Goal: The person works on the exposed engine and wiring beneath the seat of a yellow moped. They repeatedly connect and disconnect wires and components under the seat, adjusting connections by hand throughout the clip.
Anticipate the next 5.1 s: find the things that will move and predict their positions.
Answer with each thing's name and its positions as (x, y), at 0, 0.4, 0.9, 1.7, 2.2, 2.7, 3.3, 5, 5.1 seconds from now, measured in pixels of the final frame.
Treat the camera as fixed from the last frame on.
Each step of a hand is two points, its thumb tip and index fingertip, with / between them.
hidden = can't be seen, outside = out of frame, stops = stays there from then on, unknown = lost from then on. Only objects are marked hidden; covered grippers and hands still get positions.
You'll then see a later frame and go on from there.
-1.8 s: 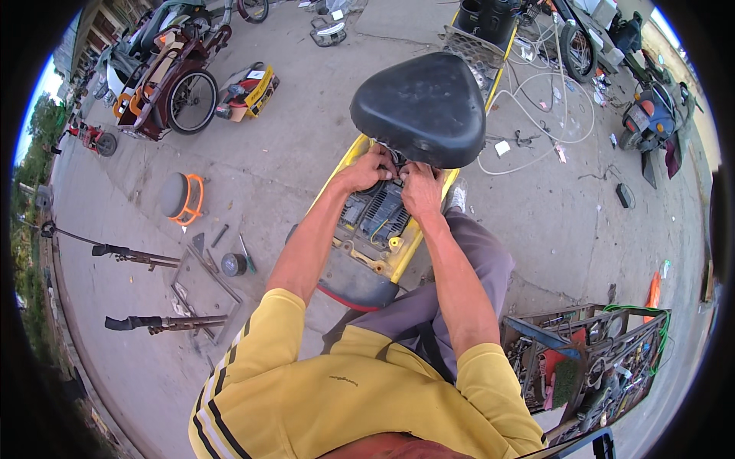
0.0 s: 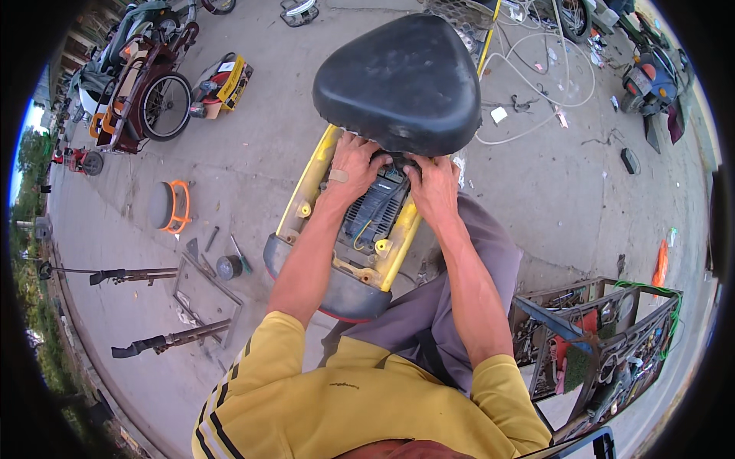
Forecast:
left hand: (385, 159)/(383, 144) (381, 168)/(381, 161) (371, 187)/(372, 180) (374, 182)/(377, 177) (377, 175)/(382, 169) (386, 164)/(388, 154) stops
right hand: (409, 170)/(410, 156) (411, 171)/(411, 155) (409, 168)/(414, 158) (408, 177)/(408, 169) (398, 183)/(396, 174) (400, 176)/(401, 171) (399, 172)/(404, 168) (407, 175)/(408, 171) (407, 175)/(408, 171)

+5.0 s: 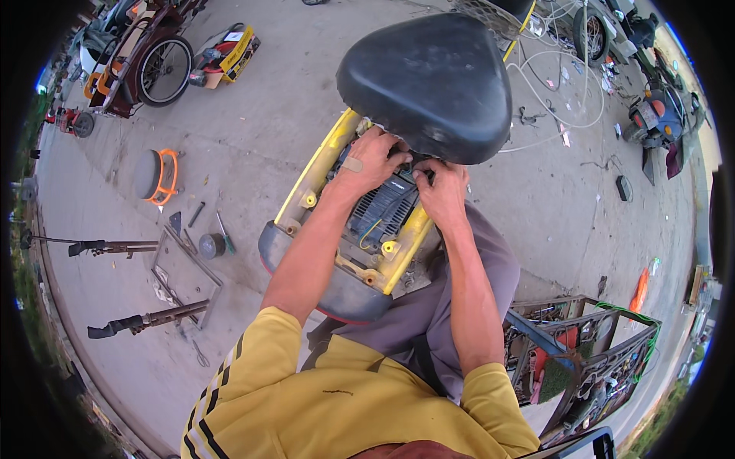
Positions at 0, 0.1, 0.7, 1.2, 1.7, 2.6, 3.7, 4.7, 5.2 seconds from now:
black wire bundle with connectors: (411, 164) (409, 164) (401, 173) (396, 181) (397, 181) (401, 183) (404, 182) (400, 172) (403, 165)
left hand: (402, 159)/(398, 147) (399, 159)/(396, 148) (384, 180)/(388, 170) (374, 190)/(382, 183) (380, 189)/(384, 181) (385, 195)/(388, 187) (387, 198)/(391, 191) (384, 172)/(387, 165) (392, 154)/(392, 151)
right hand: (417, 175)/(418, 171) (417, 175)/(417, 171) (414, 184)/(413, 179) (413, 194)/(408, 187) (413, 195)/(406, 186) (421, 194)/(412, 186) (421, 186)/(413, 180) (412, 185)/(411, 177) (411, 177)/(411, 173)

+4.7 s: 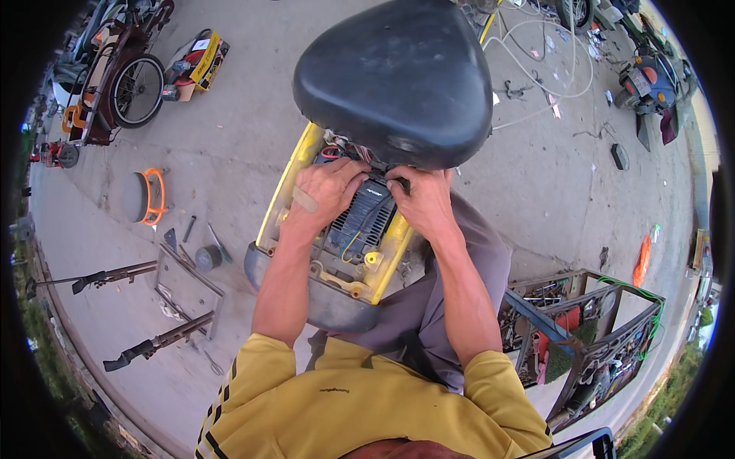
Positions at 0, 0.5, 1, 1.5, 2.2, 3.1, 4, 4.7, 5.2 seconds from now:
black wire bundle with connectors: (378, 174) (381, 165) (383, 162) (385, 160) (385, 160) (383, 161) (381, 167) (371, 160) (364, 161)
left hand: (361, 177)/(364, 169) (368, 155)/(368, 152) (371, 154)/(368, 148) (370, 153)/(367, 146) (372, 153)/(368, 146) (371, 154)/(366, 145) (369, 171)/(372, 161) (343, 145)/(341, 138) (340, 149)/(335, 144)
right hand: (393, 186)/(391, 178) (391, 177)/(391, 172) (393, 176)/(393, 171) (396, 175)/(395, 170) (394, 176)/(395, 171) (392, 175)/(395, 172) (390, 174)/(395, 171) (390, 173)/(390, 161) (379, 189)/(377, 178)

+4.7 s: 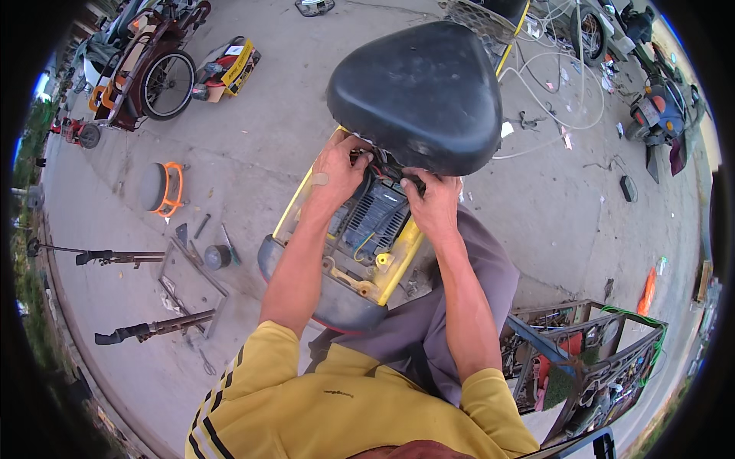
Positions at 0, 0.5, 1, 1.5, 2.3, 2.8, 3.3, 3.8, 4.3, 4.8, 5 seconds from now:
black wire bundle with connectors: (389, 171) (383, 171) (401, 177) (388, 176) (391, 177) (395, 172) (404, 180) (402, 179) (395, 173) (400, 177) (401, 175)
left hand: (364, 154)/(363, 148) (361, 158)/(357, 154) (377, 179)/(371, 166) (377, 184)/(373, 171) (377, 184)/(379, 176) (380, 169)/(377, 161) (393, 173)/(375, 158) (385, 167)/(375, 150) (384, 161)/(375, 144) (388, 172)/(381, 146) (392, 172)/(382, 144)
right hand: (406, 184)/(407, 174) (394, 198)/(393, 187) (416, 187)/(422, 171) (402, 185)/(410, 166) (408, 174)/(413, 158) (410, 178)/(412, 166) (417, 192)/(419, 188) (414, 190)/(421, 187) (408, 177)/(410, 164) (411, 182)/(417, 167) (413, 183)/(421, 164)

